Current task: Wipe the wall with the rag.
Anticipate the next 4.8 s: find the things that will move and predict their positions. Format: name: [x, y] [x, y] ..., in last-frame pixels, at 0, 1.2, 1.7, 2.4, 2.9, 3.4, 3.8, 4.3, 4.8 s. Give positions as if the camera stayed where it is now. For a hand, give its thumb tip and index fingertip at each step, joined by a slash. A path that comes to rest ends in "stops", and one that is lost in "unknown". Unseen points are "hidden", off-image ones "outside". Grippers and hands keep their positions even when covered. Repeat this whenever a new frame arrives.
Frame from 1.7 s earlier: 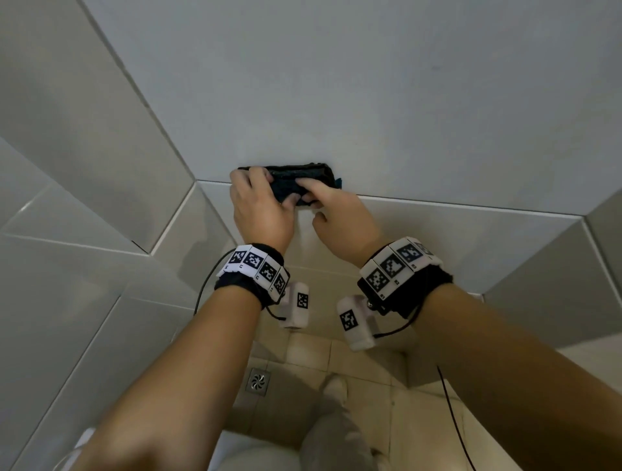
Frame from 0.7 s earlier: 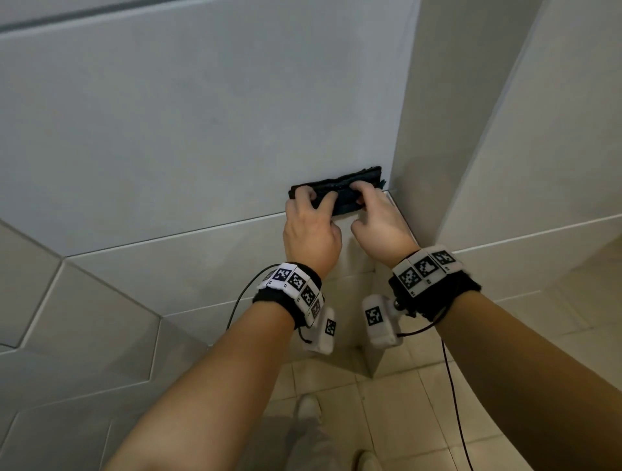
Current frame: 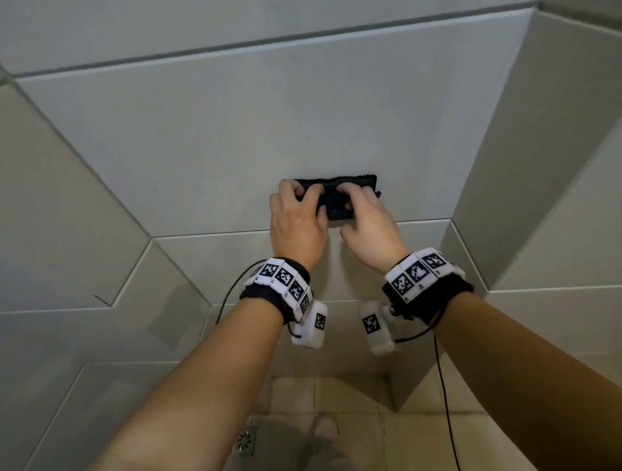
dark folded rag: [332, 196] [294, 149] [297, 163] [282, 163] [283, 161] [296, 84] [293, 108] [271, 121] [214, 69]
left hand: [320, 211]/[319, 195] [284, 160]/[275, 149] [289, 169]/[280, 164] [274, 170]/[264, 164] [275, 168]/[265, 165] [282, 91]/[270, 84] [282, 114]/[270, 106] [259, 129]/[250, 122] [203, 67]/[191, 61]
right hand: [349, 227]/[339, 188] [319, 167]/[303, 140] [310, 162]/[309, 158] [293, 163]/[294, 159] [295, 157]/[294, 155] [306, 74]/[306, 65] [307, 103]/[307, 98] [281, 114]/[281, 110] [226, 58]/[228, 48]

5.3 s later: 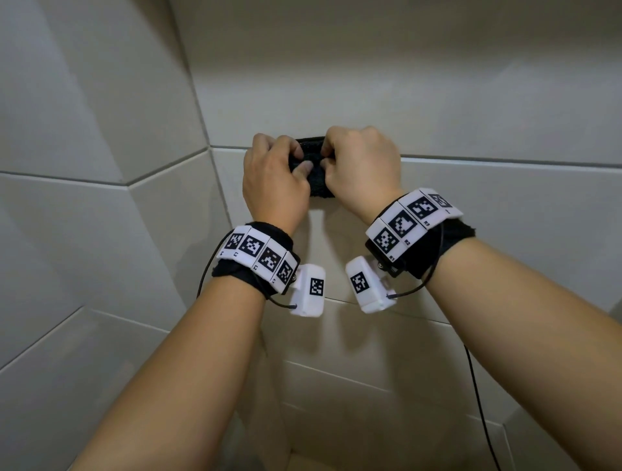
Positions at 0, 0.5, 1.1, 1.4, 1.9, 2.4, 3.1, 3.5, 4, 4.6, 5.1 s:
dark folded rag: [313, 165] [244, 163] [290, 166] [346, 171] [319, 169] [263, 165] [329, 106] [457, 100] [462, 115] [456, 110] [324, 16]
left hand: [306, 164]/[299, 159] [234, 194]/[233, 157] [279, 197]/[280, 160] [332, 209]/[333, 166] [305, 211]/[304, 161] [255, 212]/[250, 153] [330, 159]/[323, 82] [445, 152]/[462, 79] [425, 144]/[448, 94] [409, 136]/[436, 102] [300, 42]/[296, 9]
right hand: [328, 158]/[325, 153] [259, 157]/[257, 151] [304, 158]/[300, 155] [361, 163]/[360, 158] [332, 162]/[332, 157] [276, 156]/[274, 154] [351, 92]/[348, 88] [490, 99]/[492, 92] [461, 136]/[485, 89] [469, 126]/[484, 109] [352, 22]/outside

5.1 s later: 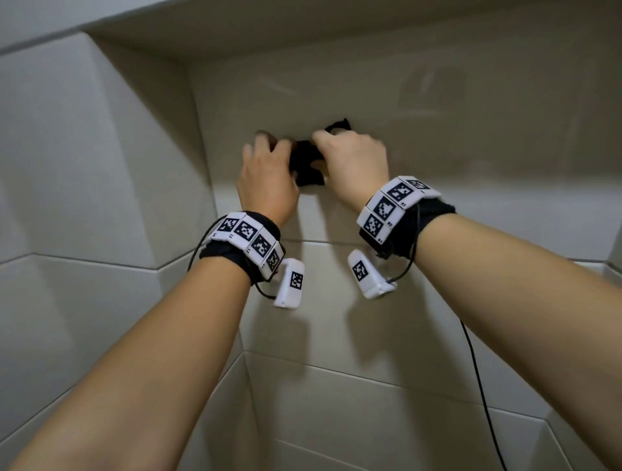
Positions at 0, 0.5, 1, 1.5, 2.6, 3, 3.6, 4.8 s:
dark folded rag: [305, 159] [290, 212] [419, 243] [470, 280] [546, 430] outside hidden outside
left hand: [289, 173]/[287, 154] [279, 224]/[280, 207] [393, 252]/[403, 239] [438, 286]/[455, 272] [522, 449]/[516, 395] outside unknown
right hand: [323, 164]/[321, 151] [294, 225]/[303, 206] [435, 247]/[439, 235] [484, 290]/[487, 280] [573, 439]/[574, 425] outside unknown

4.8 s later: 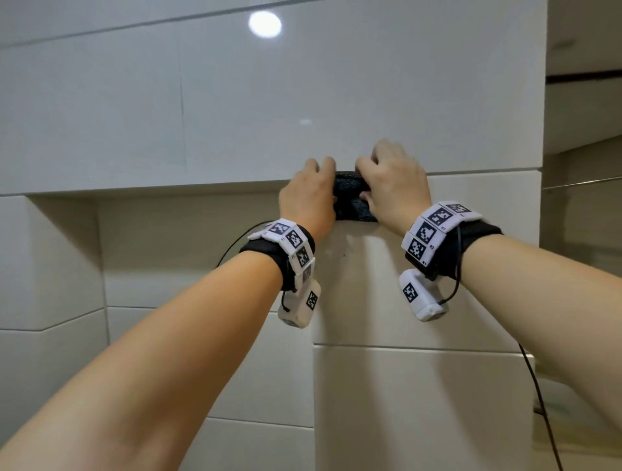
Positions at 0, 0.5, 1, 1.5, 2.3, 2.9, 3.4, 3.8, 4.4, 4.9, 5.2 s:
dark folded rag: [350, 195] [348, 195] [347, 198] [347, 211] [357, 286] [355, 257] [355, 202] [357, 210] [393, 232] [421, 202] [424, 209]
left hand: [327, 194]/[325, 176] [333, 204]/[334, 187] [331, 205]/[338, 188] [328, 215]/[338, 200] [337, 285]/[344, 276] [336, 262]/[340, 249] [337, 210]/[341, 192] [337, 215]/[341, 198] [375, 234]/[378, 220] [401, 204]/[406, 188] [404, 209]/[409, 194]
right hand: [371, 200]/[370, 180] [346, 205]/[357, 184] [348, 207]/[355, 185] [348, 220]/[354, 199] [360, 297]/[360, 275] [359, 264]/[360, 247] [360, 210]/[362, 193] [359, 218]/[362, 201] [395, 238]/[396, 222] [423, 210]/[425, 193] [428, 219]/[428, 200]

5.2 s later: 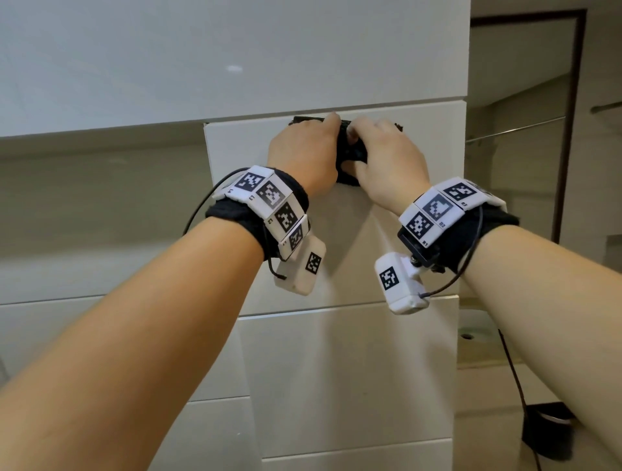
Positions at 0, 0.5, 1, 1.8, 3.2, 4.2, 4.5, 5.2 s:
dark folded rag: [346, 151] [359, 218] [362, 228] [403, 130] [341, 199] [257, 227] [269, 278] [265, 229]
left hand: [323, 153]/[328, 134] [341, 219]/[345, 204] [333, 239]/[339, 230] [378, 139]/[383, 118] [314, 207]/[323, 190] [235, 249]/[237, 224] [247, 298]/[249, 279] [242, 244]/[242, 225]
right hand: [351, 163]/[350, 140] [364, 230]/[361, 210] [368, 238]/[368, 221] [409, 140]/[413, 115] [351, 211]/[350, 192] [262, 241]/[264, 217] [274, 293]/[275, 269] [270, 237]/[274, 220]

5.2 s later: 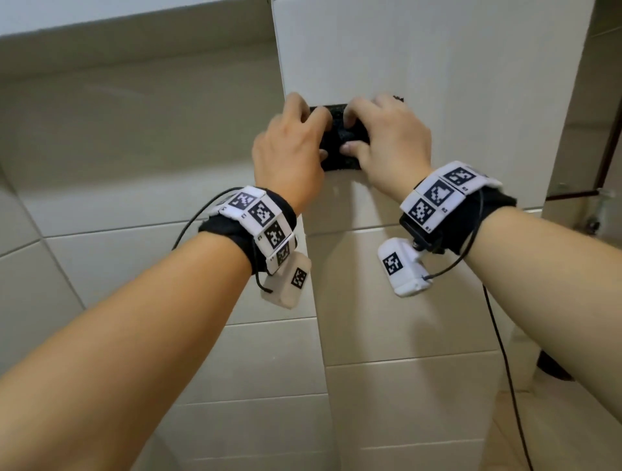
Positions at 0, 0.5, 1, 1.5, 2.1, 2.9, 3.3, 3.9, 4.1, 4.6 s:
dark folded rag: [340, 136] [340, 75] [345, 140] [349, 217] [358, 215] [521, 198] [531, 198] [408, 211] [362, 216] [355, 216]
left hand: [315, 154]/[314, 132] [311, 99]/[315, 70] [315, 156]/[321, 136] [320, 233]/[326, 219] [329, 230]/[337, 219] [487, 210]/[496, 200] [493, 209]/[502, 198] [376, 224]/[381, 211] [333, 227]/[336, 214] [330, 231]/[332, 220]
right hand: [344, 145]/[349, 125] [341, 89]/[349, 63] [344, 156]/[352, 133] [352, 232]/[357, 211] [367, 228]/[368, 209] [528, 212]/[523, 193] [530, 210]/[531, 193] [409, 224]/[417, 209] [365, 230]/[372, 216] [362, 229]/[368, 214]

